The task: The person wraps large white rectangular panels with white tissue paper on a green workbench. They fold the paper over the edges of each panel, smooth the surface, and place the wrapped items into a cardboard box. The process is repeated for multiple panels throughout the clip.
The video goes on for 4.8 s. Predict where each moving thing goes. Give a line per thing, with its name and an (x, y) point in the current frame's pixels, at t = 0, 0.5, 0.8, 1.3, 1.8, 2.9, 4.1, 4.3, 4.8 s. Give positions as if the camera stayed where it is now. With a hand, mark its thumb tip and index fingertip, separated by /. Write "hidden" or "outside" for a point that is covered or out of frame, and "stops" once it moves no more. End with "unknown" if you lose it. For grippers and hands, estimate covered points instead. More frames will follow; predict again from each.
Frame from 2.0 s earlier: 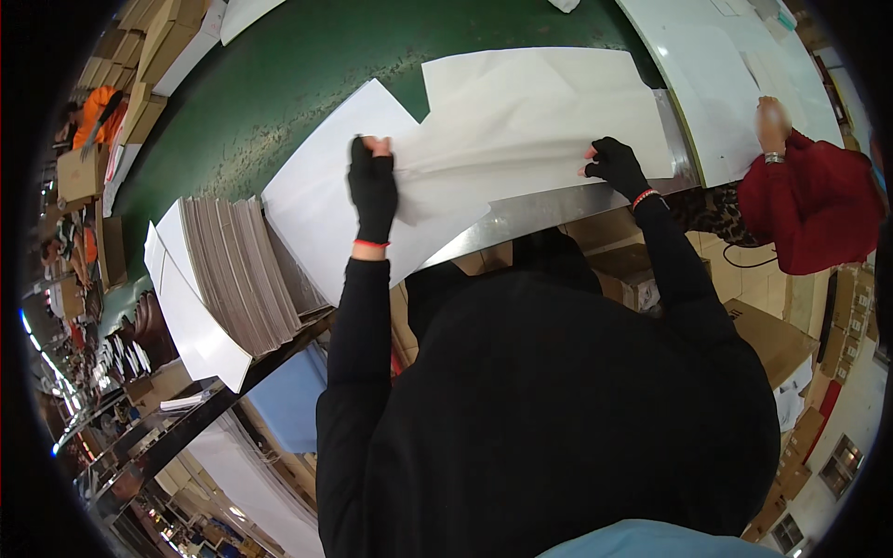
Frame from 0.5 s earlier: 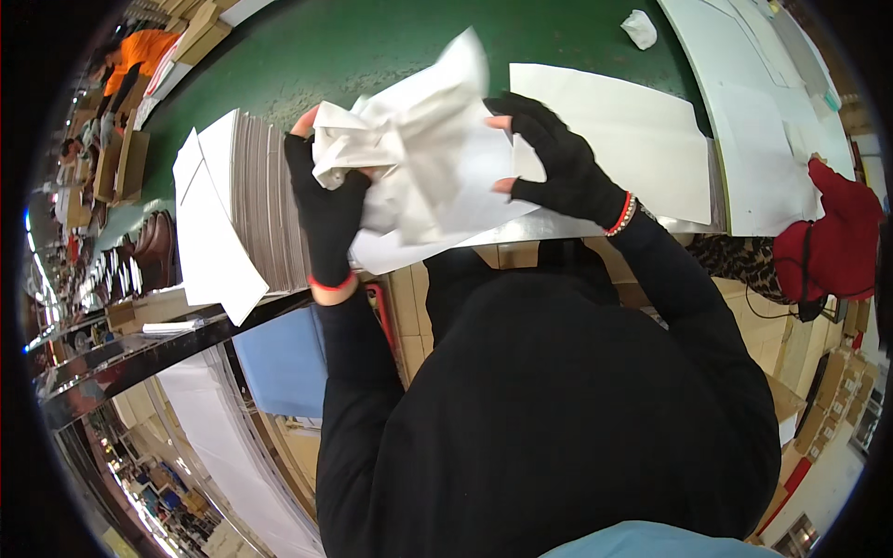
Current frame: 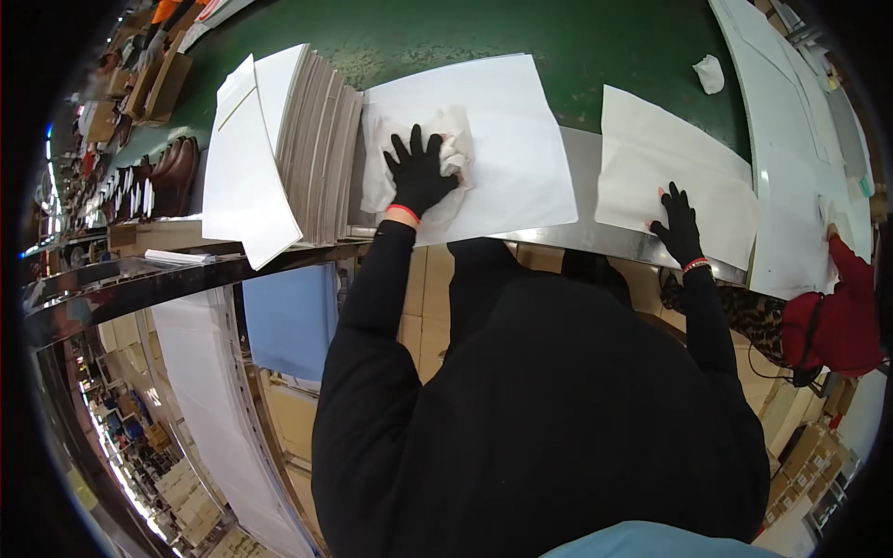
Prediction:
cream paper sheet: (426, 165) (464, 144) (488, 182) (502, 191) (492, 158) (485, 174) hidden hidden hidden
white tissue wrapping sheet: (495, 146) (495, 146) (495, 146) (495, 146) (476, 141) (452, 162) (562, 122) (566, 129) (552, 136)
left hand: (451, 176)/(439, 136) (448, 129)/(441, 86) (471, 153)/(481, 142) (465, 210)/(487, 169) (459, 177)/(475, 155) (478, 193)/(471, 183) (470, 179)/(471, 161) (487, 195)/(472, 152) (481, 179)/(460, 157)
right hand: (653, 223)/(662, 188) (528, 228)/(520, 207) (543, 228)/(545, 208) (543, 228)/(539, 210) (525, 226)/(529, 219) (508, 225)/(492, 192) (503, 237)/(493, 212) (505, 236)/(490, 204) (490, 216)/(492, 146)

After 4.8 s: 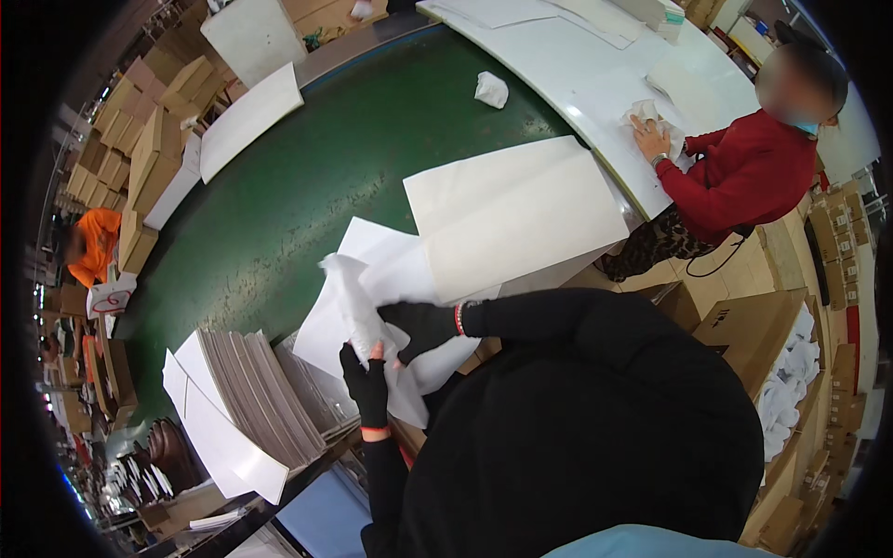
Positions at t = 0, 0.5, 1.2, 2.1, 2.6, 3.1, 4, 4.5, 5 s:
white tissue wrapping sheet: (363, 321) (341, 338) (386, 377) (388, 382) (387, 357) (391, 363) (433, 346) (421, 312) (427, 117)
left hand: (376, 347)/(352, 341) (377, 370)/(324, 320) (356, 352)/(308, 306) (375, 340)/(358, 329) (388, 352)/(366, 327) (419, 351)/(388, 323) (403, 316)/(412, 279) (399, 315)/(390, 293) (399, 398)/(363, 364)
right hand: (399, 370)/(365, 317) (401, 368)/(367, 326) (455, 360)/(416, 311) (463, 362)/(451, 338) (445, 283)/(426, 263) (426, 335)/(407, 288) (422, 281)/(395, 254) (439, 294)/(428, 281) (521, 266)/(529, 253)

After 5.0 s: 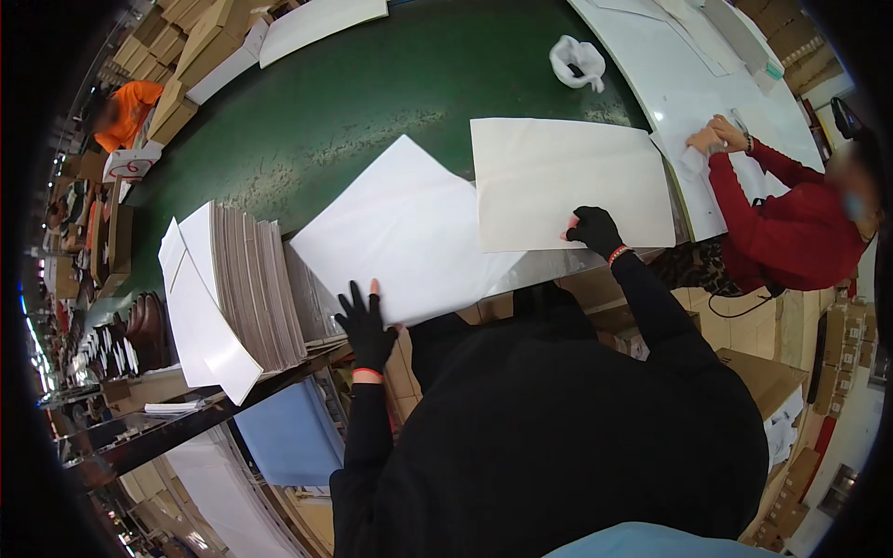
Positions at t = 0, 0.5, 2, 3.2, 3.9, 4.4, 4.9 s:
cream paper sheet: (569, 184) (571, 184) (441, 256) (435, 238) (443, 238) (426, 233) (479, 259)
white tissue wrapping sheet: (398, 234) (388, 238) (373, 201) stops
left hand: (397, 327)/(373, 281) (364, 304)/(341, 259) (351, 282)/(343, 268) (343, 274)/(339, 260) (350, 269)/(347, 257) (342, 276)/(332, 262) (442, 270)/(390, 215)
right hand: (563, 237)/(575, 228) (572, 223)/(576, 217) (575, 230)/(585, 227) (567, 242)/(575, 238) (563, 229)/(569, 225) (601, 176)/(602, 170) (458, 265)/(409, 203)

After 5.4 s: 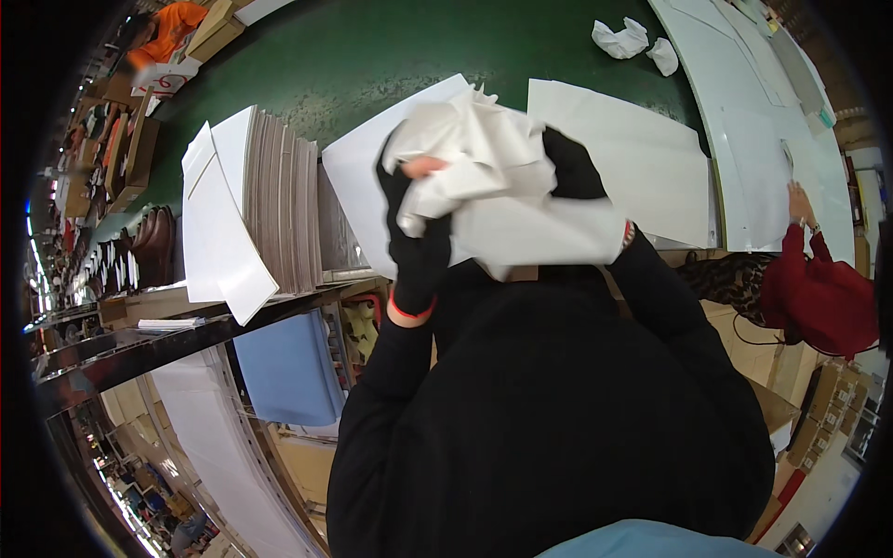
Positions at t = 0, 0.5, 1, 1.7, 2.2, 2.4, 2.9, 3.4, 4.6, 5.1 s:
cream paper sheet: (481, 167) (431, 172) (432, 177) (439, 164) (439, 185) (439, 192) (419, 199) hidden hidden hidden
white tissue wrapping sheet: (366, 174) (366, 174) (416, 176) (382, 208) (400, 208) (392, 229) (340, 222) (384, 224) (411, 171) (388, 188)
left hand: (445, 195)/(433, 154) (438, 198)/(436, 172) (429, 186)/(441, 176) (457, 201)/(465, 198) (466, 234)/(462, 213) (452, 213)/(450, 199) (457, 227)/(441, 197) (436, 199)/(424, 192) (416, 184)/(409, 180) (440, 191)/(431, 183)
right hand: (516, 187)/(510, 137) (507, 219)/(505, 211) (502, 224)/(505, 223) (504, 222)/(501, 214) (487, 200)/(483, 180) (480, 248)/(475, 225) (468, 229)/(449, 199) (450, 190)/(452, 170) (472, 231)/(468, 199) (456, 185)/(457, 189)

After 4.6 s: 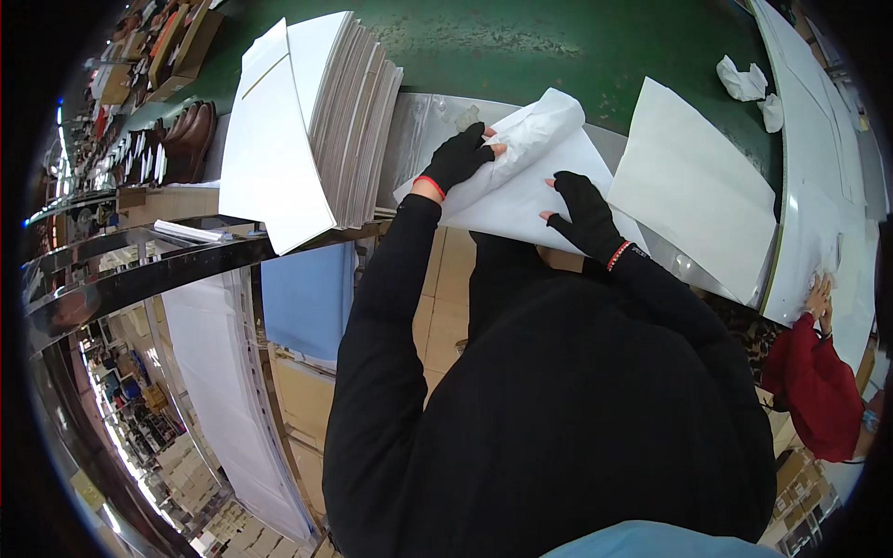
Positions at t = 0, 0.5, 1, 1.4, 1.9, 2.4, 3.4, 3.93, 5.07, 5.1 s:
white tissue wrapping sheet: (527, 142) (546, 152) (596, 165) (584, 187) (614, 222) (600, 231) (608, 208) (639, 216) (761, 148) (770, 137)
left hand: (501, 145)/(491, 138) (526, 161)/(515, 149) (490, 133)/(489, 99) (573, 152)/(555, 103) (620, 219)/(608, 177) (579, 181)/(578, 161) (589, 166)/(596, 164) (626, 165)/(639, 186) (566, 219)/(544, 174) (553, 229)/(529, 183)
right hand: (547, 213)/(552, 179) (543, 161)/(539, 163) (607, 178)/(599, 162) (602, 258)/(594, 196) (607, 261)/(605, 217) (631, 297)/(623, 258) (618, 213)/(620, 194) (715, 191)/(641, 157) (748, 156)/(750, 136) (769, 150)/(772, 130)

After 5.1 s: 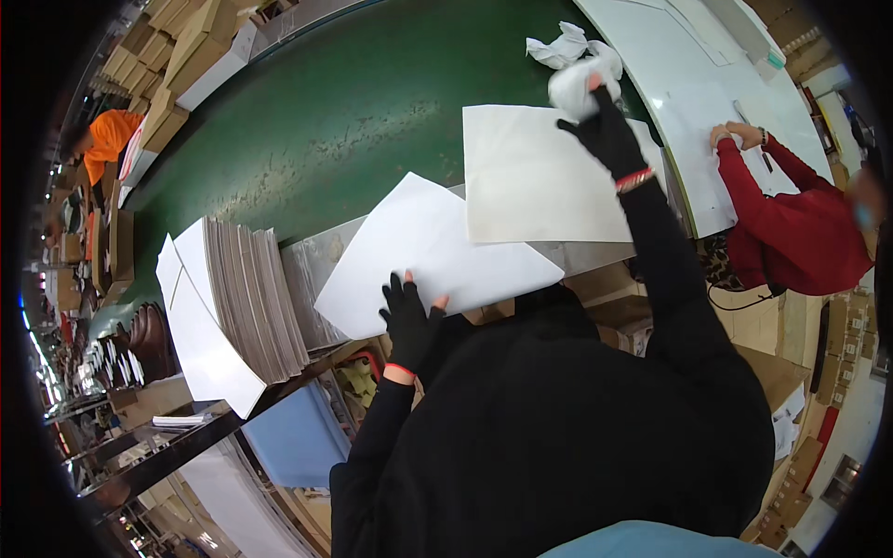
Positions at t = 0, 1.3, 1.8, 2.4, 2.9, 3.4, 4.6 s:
white tissue wrapping sheet: (579, 86) (557, 98) stops
cream paper sheets: (544, 177) (539, 179) (451, 197) (345, 218) (346, 216) (361, 213) (387, 276)
cream paper sheet: hidden hidden hidden (549, 180) (550, 179) (547, 162) hidden
left hand: (444, 300)/(405, 274) (473, 244)/(438, 201) (366, 230)/(363, 215) (261, 304)/(260, 286) (263, 309)/(263, 291) (262, 307)/(258, 290) (366, 287)/(365, 278)
right hand: (585, 100)/(581, 78) (580, 182)/(578, 168) (558, 232)/(567, 223) (552, 232)/(559, 222) (563, 208)/(564, 201) (603, 115)/(606, 97) (444, 301)/(424, 261)

